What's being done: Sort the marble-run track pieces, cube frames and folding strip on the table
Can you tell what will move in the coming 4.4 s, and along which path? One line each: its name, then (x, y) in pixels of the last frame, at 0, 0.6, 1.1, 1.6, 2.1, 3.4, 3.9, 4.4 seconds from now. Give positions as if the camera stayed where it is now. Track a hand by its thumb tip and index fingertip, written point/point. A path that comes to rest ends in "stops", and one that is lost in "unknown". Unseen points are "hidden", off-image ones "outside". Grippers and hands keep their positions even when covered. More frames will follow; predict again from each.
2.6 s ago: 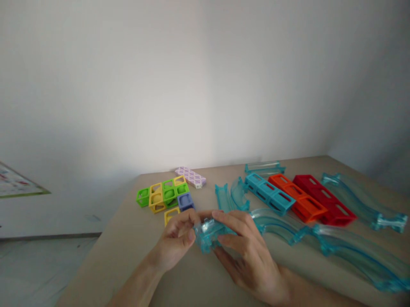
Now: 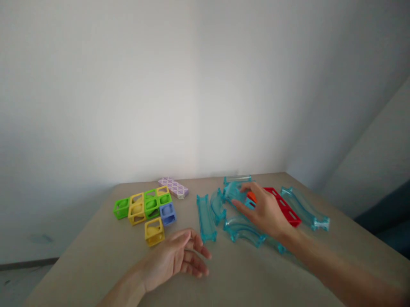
small clear teal track connector: (233, 193) (203, 183) stops
blue cube frame: (168, 214) (168, 214) (168, 214) (168, 214) (168, 214) (134, 203) (128, 194) (123, 188)
yellow cube frame: (154, 232) (154, 232) (154, 232) (154, 240) (155, 246) (160, 255) (159, 254) (158, 251)
left hand: (189, 229)/(199, 246) (200, 249)/(204, 250) (139, 205)/(139, 218) (141, 201)/(140, 195) (161, 207)/(160, 198) (126, 200)/(134, 200) unknown
right hand: (235, 199)/(240, 192) (204, 183)/(206, 179) (166, 226)/(159, 218) (160, 254)/(157, 242) (160, 256)/(159, 248) (169, 261)/(161, 247) (167, 262)/(161, 248) (165, 256)/(162, 243)

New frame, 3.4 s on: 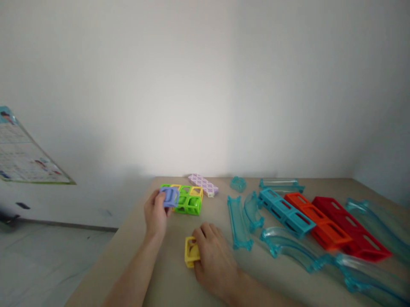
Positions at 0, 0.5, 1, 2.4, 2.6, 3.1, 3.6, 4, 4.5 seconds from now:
blue cube frame: (170, 198) (164, 188) (160, 182) stops
yellow cube frame: (192, 252) (191, 250) (190, 247) (194, 237) (193, 239) (190, 239) (192, 243) (193, 246) (194, 248)
yellow cube frame: (174, 207) (174, 207) (174, 207) (177, 212) (183, 214) (189, 217) (191, 219) (188, 225) (189, 222)
yellow cube frame: (176, 188) (176, 188) (176, 188) (175, 199) (176, 203) (180, 211) (181, 212) (177, 210) (170, 206)
green cube frame: (165, 188) (165, 188) (165, 188) (163, 201) (166, 215) (171, 226) (173, 229) (170, 225) (163, 222)
green cube frame: (185, 190) (185, 190) (185, 190) (186, 195) (187, 196) (186, 199) (186, 201) (186, 193) (186, 193)
joined pair of green cube frames: (188, 205) (188, 205) (188, 205) (196, 205) (201, 203) (201, 201) (201, 201) (196, 203) (196, 203)
right hand: (201, 261)/(193, 244) (200, 261)/(193, 245) (197, 254)/(194, 240) (201, 244)/(193, 228) (201, 246)/(191, 228) (192, 249)/(189, 219) (190, 253)/(187, 222) (191, 257)/(187, 232) (192, 254)/(188, 229)

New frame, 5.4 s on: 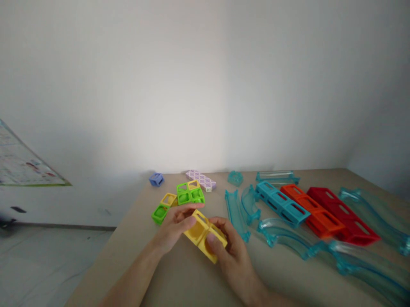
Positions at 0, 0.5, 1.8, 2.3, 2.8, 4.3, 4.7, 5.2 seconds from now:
yellow cube frame: (213, 243) (215, 251) (220, 235) (214, 238) (221, 237) (221, 242) stops
yellow cube frame: (197, 227) (199, 232) (201, 225) (197, 234) (204, 236) (203, 239) stops
yellow cube frame: (169, 201) (169, 201) (169, 201) (169, 201) (169, 201) (165, 197) (175, 190) (222, 236)
green cube frame: (160, 214) (160, 214) (160, 214) (160, 214) (160, 214) (162, 206) (162, 204) (202, 233)
straight clear teal track: (236, 215) (237, 214) (237, 210) (238, 206) stops
left hand: (196, 218)/(202, 206) (194, 226)/(206, 221) (210, 242)/(207, 217) (208, 248)/(211, 226) (215, 249)/(217, 228) (166, 202)/(160, 192) (174, 199)/(165, 183) (204, 242)/(209, 218)
right hand: (210, 235)/(208, 224) (212, 232)/(204, 222) (221, 236)/(220, 224) (220, 247)/(208, 228) (223, 248)/(213, 227) (226, 259)/(215, 232) (227, 260)/(219, 222) (226, 251)/(225, 223)

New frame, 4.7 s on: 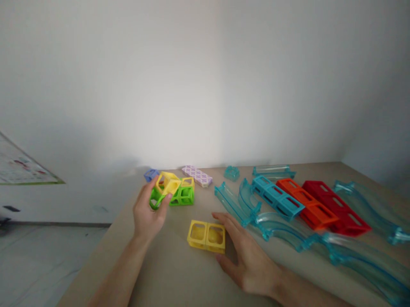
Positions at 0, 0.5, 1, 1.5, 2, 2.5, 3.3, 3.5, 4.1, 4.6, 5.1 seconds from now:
yellow cube frame: (216, 238) (216, 238) (216, 238) (216, 238) (204, 215) (190, 210) (190, 219) (188, 217) (195, 219) (199, 223) (199, 223)
yellow cube frame: (197, 235) (197, 235) (197, 235) (197, 235) (191, 221) (192, 232) (192, 246) (190, 242) (192, 243) (201, 237) (201, 237)
yellow cube frame: (168, 185) (215, 231) (226, 232) (231, 235) (233, 241) (222, 244) (220, 236) (218, 237) (220, 251) (221, 231) (220, 232)
green cube frame: (156, 200) (195, 229) (153, 194) (158, 200) stops
left hand: (169, 195)/(159, 178) (199, 237)/(203, 213) (161, 190)/(152, 182) (169, 198)/(169, 189) (202, 222)/(199, 208) (192, 209)/(193, 203) (189, 223)/(197, 215) (186, 213)/(195, 209) (197, 226)/(203, 215) (209, 244)/(204, 215) (211, 245)/(205, 215)
right hand: (222, 254)/(215, 217) (220, 245)/(220, 218) (225, 242)/(232, 228) (230, 244)/(228, 225) (231, 250)/(231, 230) (226, 253)/(218, 235) (214, 256)/(211, 222) (212, 254)/(212, 238) (216, 258)/(224, 253) (220, 242)/(220, 230) (220, 242)/(218, 230)

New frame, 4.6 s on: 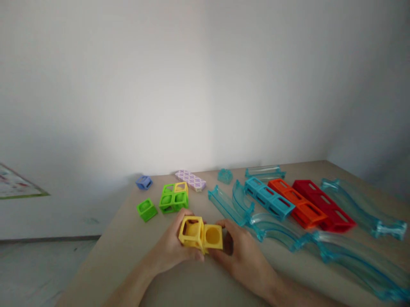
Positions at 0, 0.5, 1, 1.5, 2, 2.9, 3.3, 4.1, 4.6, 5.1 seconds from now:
yellow cube frame: (191, 231) (192, 231) (192, 220) (190, 233) (184, 243) hidden hidden (180, 263) stops
yellow cube frame: (195, 245) (194, 245) (194, 244) (192, 248) (185, 257) (184, 278) stops
yellow cube frame: (213, 238) (213, 239) (214, 237) (211, 241) (206, 255) (205, 260) stops
yellow cube frame: (181, 188) (181, 188) (181, 188) (181, 188) (181, 188) (193, 224) (201, 235) (215, 232) (214, 232) (216, 228)
green cube frame: (168, 189) (168, 189) (168, 189) (168, 189) (168, 189) (171, 246) (178, 257) (156, 200) (164, 202) (167, 201)
joined pair of green cube frames: (174, 202) (174, 202) (174, 202) (174, 202) (176, 201) (175, 214) (182, 220) (172, 236) stops
left hand: (202, 252)/(197, 222) (205, 253)/(198, 222) (193, 224)/(197, 216) (183, 235)/(194, 216) (181, 211)/(180, 203) (167, 229)/(164, 234) (175, 245)/(173, 247) (155, 198)/(152, 200) (169, 206)/(170, 198) (166, 202)/(167, 192)
right hand: (214, 249)/(213, 236) (214, 249)/(211, 237) (214, 233)/(211, 222) (216, 254)/(207, 230) (215, 275)/(201, 247) (216, 266)/(211, 235) (213, 257)/(209, 253) (214, 249)/(215, 252) (213, 247)/(214, 247) (216, 244)/(216, 246)

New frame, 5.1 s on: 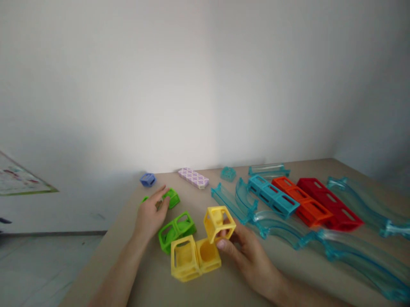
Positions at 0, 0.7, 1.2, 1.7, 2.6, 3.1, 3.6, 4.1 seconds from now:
yellow cube frame: (184, 257) (184, 257) (184, 257) (186, 256) (193, 240) (190, 227) (190, 229) (191, 234)
yellow cube frame: (188, 271) (188, 271) (188, 271) (191, 269) (194, 260) (196, 256) (195, 253) (194, 250)
yellow cube frame: (220, 224) (221, 223) (219, 223) (213, 228) (216, 241) (211, 223) (211, 225) (211, 232)
green cube frame: (171, 198) (163, 192) stops
joined pair of green cube frames: (177, 231) (176, 222) (170, 217) stops
left hand: (169, 198)/(171, 189) (182, 224)/(184, 214) (177, 205)/(175, 206) (195, 292)/(204, 237) (203, 263)/(206, 227) (202, 231)/(200, 213) (201, 232)/(200, 216) (203, 249)/(203, 224)
right hand: (219, 240)/(220, 241) (221, 238)/(224, 243) (220, 239)/(224, 244) (216, 244)/(220, 241) (228, 232)/(220, 235) (223, 241)/(218, 214) (216, 242)/(212, 214) (213, 249)/(209, 230)

